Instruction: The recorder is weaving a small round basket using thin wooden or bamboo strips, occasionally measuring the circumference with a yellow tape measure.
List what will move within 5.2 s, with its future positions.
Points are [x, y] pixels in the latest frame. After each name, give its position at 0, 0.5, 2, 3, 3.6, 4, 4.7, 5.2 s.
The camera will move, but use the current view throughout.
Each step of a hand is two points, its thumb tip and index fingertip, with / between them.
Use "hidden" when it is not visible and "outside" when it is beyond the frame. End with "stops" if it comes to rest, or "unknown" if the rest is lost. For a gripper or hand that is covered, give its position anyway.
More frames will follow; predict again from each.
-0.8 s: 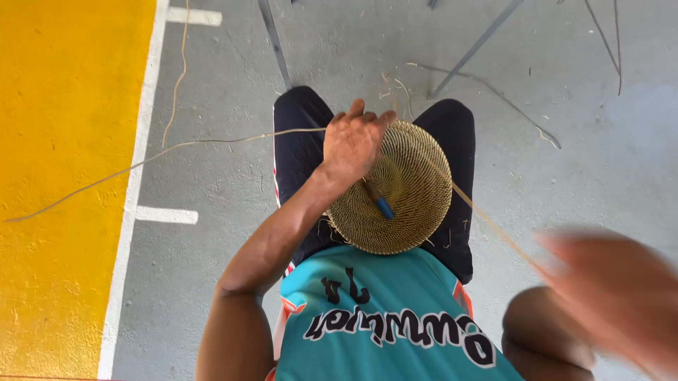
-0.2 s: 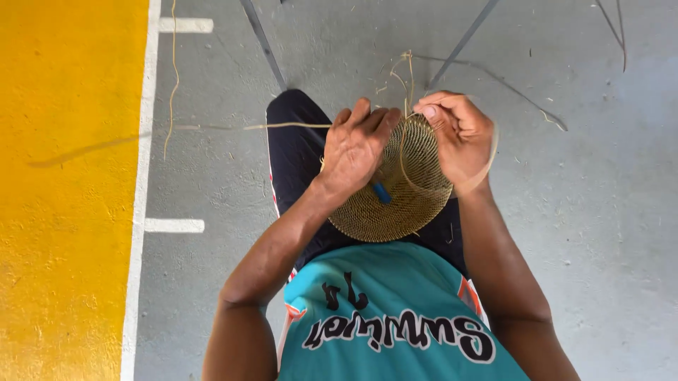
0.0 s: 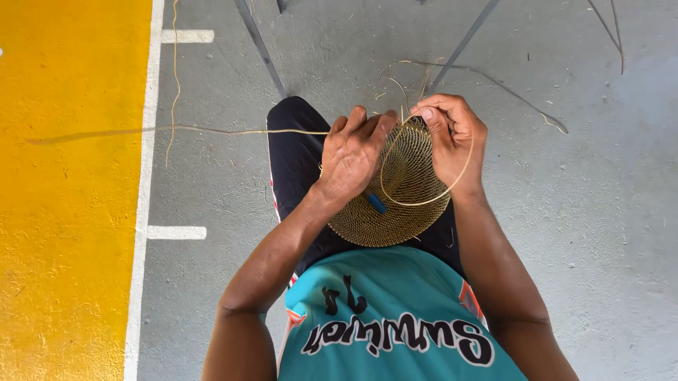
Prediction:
pale flat weaving strip: [424, 202] [450, 164] [344, 198] [325, 104] [522, 31] [450, 52] [477, 86] [470, 85]
left hand: [380, 136]/[391, 115] [383, 132]/[393, 117] [380, 119]/[379, 114] [385, 124]/[384, 120] [373, 115]/[375, 113] [373, 117]/[375, 107] stops
right hand: [425, 107]/[421, 104] [411, 110]/[409, 110] [388, 162]/[385, 159] [387, 171]/[387, 169] [418, 189]/[407, 174] [415, 168]/[412, 150] [395, 131]/[395, 122] [392, 125]/[395, 123]

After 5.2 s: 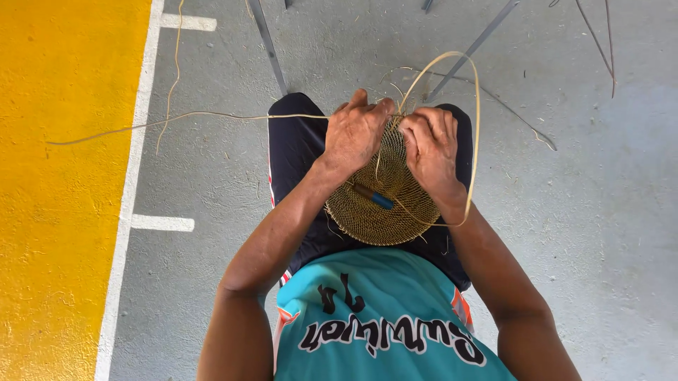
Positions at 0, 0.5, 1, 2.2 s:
pale flat weaving strip: [478, 95] [513, 123] [438, 205] [496, 36]
right hand: [401, 128]/[404, 125] [404, 139]/[405, 138] [490, 242]/[474, 220] [417, 144]/[421, 126]

